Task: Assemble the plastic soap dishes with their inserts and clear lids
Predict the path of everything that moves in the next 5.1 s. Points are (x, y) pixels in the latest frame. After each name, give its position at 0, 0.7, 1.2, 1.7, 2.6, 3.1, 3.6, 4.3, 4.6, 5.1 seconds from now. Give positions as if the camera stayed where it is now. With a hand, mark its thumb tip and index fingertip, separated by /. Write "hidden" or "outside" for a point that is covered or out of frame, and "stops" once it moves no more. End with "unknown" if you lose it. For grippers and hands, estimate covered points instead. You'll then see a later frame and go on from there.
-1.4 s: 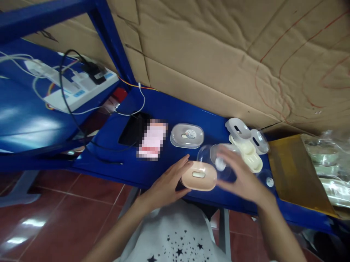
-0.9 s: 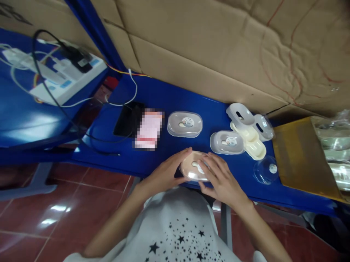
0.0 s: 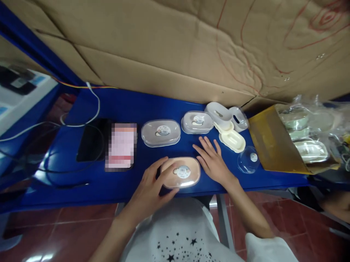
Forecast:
peach slotted soap dish insert: (180, 172) (173, 140) (166, 123) stops
gray slotted soap dish insert: (219, 113) (219, 113) (219, 113) (219, 114) (192, 167) (197, 170) (197, 169) (192, 155) (190, 141) (189, 140)
clear lid with sticker: (182, 172) (174, 138) (166, 121) stops
clear lid with sticker: (249, 159) (249, 159) (247, 158) (244, 141) (244, 141) (248, 153) (198, 168) (193, 153) (191, 139) (190, 139)
cream soap dish base: (232, 140) (209, 162) (197, 166) (198, 167) hidden hidden hidden hidden hidden hidden
cream soap dish base: (224, 126) (224, 126) (224, 126) (224, 126) (224, 126) (224, 126) (224, 126) (223, 121) (225, 147) (219, 158)
left hand: (174, 184)/(176, 164) (175, 151)/(172, 135) (184, 181)/(191, 176) (183, 178)/(188, 174) (185, 180)/(189, 163) (190, 181)/(194, 166) (191, 181)/(193, 156) (183, 165)/(181, 147) (185, 157)/(190, 140) (214, 176)/(223, 174)
right hand: (200, 156)/(193, 145) (212, 181)/(198, 172) (235, 164)/(246, 152) (218, 130)/(222, 118) (214, 162)/(212, 149) (241, 157)/(254, 151) (204, 184)/(197, 169) (215, 149)/(214, 135) (227, 165)/(218, 160) (237, 130)/(237, 125)

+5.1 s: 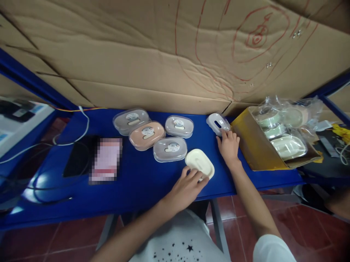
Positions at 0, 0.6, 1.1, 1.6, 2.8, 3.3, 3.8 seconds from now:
gray slotted soap dish insert: (170, 149) (170, 149) (170, 149) (170, 149) (170, 149) (179, 170) (182, 170)
gray slotted soap dish insert: (218, 124) (200, 171) (202, 172) (192, 174) (199, 165) (216, 139) (216, 139)
clear lid with sticker: (171, 148) (171, 148) (171, 148) (171, 148) (171, 148) (176, 166) (181, 148)
clear lid with sticker: hidden (220, 131) (220, 131) (220, 130) (194, 161) (203, 120) (203, 120)
cream soap dish base: (200, 164) (200, 178) hidden hidden hidden hidden hidden
left hand: (198, 183)/(208, 180) (189, 180)/(195, 164) (191, 183)/(197, 169) (183, 188)/(188, 173) (172, 179)/(171, 159) (174, 184)/(177, 166) (158, 161)/(159, 144)
right hand: (218, 135)/(219, 130) (210, 191)/(204, 185) (211, 191)/(207, 185) (219, 149)/(222, 137) (207, 177)/(203, 164) (188, 180)/(181, 167) (204, 151)/(201, 139)

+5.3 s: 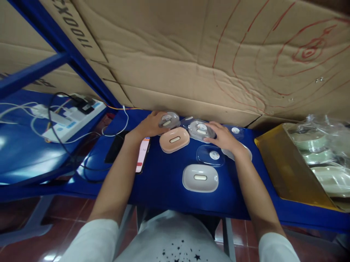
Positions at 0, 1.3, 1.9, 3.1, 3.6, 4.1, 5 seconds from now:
peach slotted soap dish insert: (174, 140) (174, 140) (174, 140) (208, 131) (204, 127) stops
gray slotted soap dish insert: (170, 122) (173, 123) (176, 127) (180, 128) (174, 130) stops
gray slotted soap dish insert: (200, 132) (206, 133) (226, 139) hidden (238, 145) stops
gray slotted soap dish insert: (200, 178) (200, 178) (200, 178) (200, 178) (201, 191) (189, 158) (180, 155)
gray slotted soap dish insert: (243, 152) (243, 152) (243, 152) (243, 152) (243, 152) (243, 156) (257, 157)
clear lid with sticker: (201, 128) (223, 129) stops
cream soap dish base: hidden hidden hidden hidden hidden (199, 191) (205, 179)
right hand: (204, 139)/(204, 124) (209, 136)/(206, 133) (201, 143)/(197, 137) (206, 139)/(201, 136) (231, 171)/(223, 161) (237, 165)/(235, 157) (249, 160)/(250, 152)

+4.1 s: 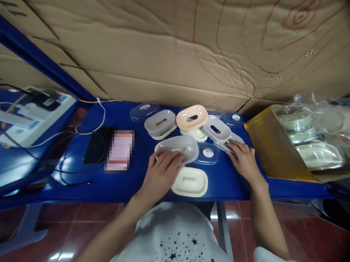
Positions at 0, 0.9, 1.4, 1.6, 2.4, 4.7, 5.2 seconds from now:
gray slotted soap dish insert: (178, 149) (168, 149) stops
gray slotted soap dish insert: (233, 142) (246, 142) (239, 151) stops
cream soap dish base: (189, 182) (195, 169) (180, 128) (181, 131) stops
left hand: (181, 163)/(184, 157) (198, 182)/(197, 177) (183, 148)/(186, 133) (173, 157)/(171, 139) (159, 158)/(162, 148) (177, 166)/(183, 159) (175, 163)/(182, 156)
right hand: (228, 151)/(226, 144) (239, 146)/(240, 137) (210, 163)/(208, 150) (212, 161)/(207, 150) (221, 157)/(219, 148) unknown

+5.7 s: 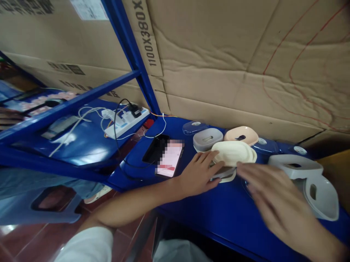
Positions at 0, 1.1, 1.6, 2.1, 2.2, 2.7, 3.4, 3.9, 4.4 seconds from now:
gray slotted soap dish insert: (220, 170) (220, 170) (220, 170) (220, 170) (220, 170) (220, 170) (220, 170) (229, 166) (228, 183)
cream soap dish base: (232, 153) (232, 153) (232, 153) (232, 153) (232, 153) (232, 153) (250, 152) (266, 155) (266, 155)
cream soap dish base: (227, 177) (227, 177) (227, 177) (227, 177) (218, 179) (221, 198) (228, 197) (226, 201) (226, 206)
left hand: (219, 179)/(224, 163) (214, 174)/(219, 151) (214, 173)/(218, 151) (214, 174)/(219, 151) (215, 175)/(218, 151) (215, 175)/(219, 154) (219, 212)/(224, 204) (220, 209)/(215, 200) (217, 200)/(224, 185)

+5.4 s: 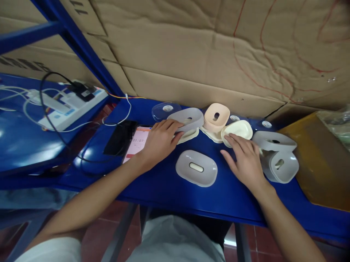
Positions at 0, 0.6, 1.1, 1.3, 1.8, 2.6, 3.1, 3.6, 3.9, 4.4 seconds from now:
gray slotted soap dish insert: (187, 119) (180, 116) stops
gray slotted soap dish insert: (196, 168) (196, 168) (196, 170) (194, 164) (193, 156) (198, 167) (197, 164) (231, 151) (236, 150) (236, 150)
clear lid with sticker: hidden hidden hidden (240, 159) (238, 159) (199, 162) (198, 161) (232, 149) (239, 148) (239, 148)
cream soap dish base: (186, 135) (186, 135) (186, 135) (186, 135) (186, 135) (186, 135) (186, 135) (188, 135) (198, 158) (192, 156)
left hand: (182, 131)/(183, 127) (175, 128)/(177, 119) (191, 189)/(204, 167) (192, 184)/(203, 162) (182, 169)/(198, 157) (192, 184)/(209, 150) (192, 184)/(209, 149) (181, 146)/(182, 144) (195, 168)/(195, 162) (185, 145)/(187, 138)
right hand: (224, 151)/(226, 137) (224, 152)/(221, 140) (229, 150)/(223, 141) (232, 157)/(237, 154) (230, 168)/(238, 157) (208, 187)/(203, 178) (203, 184)/(196, 175) (240, 163)/(235, 158) (212, 170)/(203, 162) (207, 145)/(202, 135)

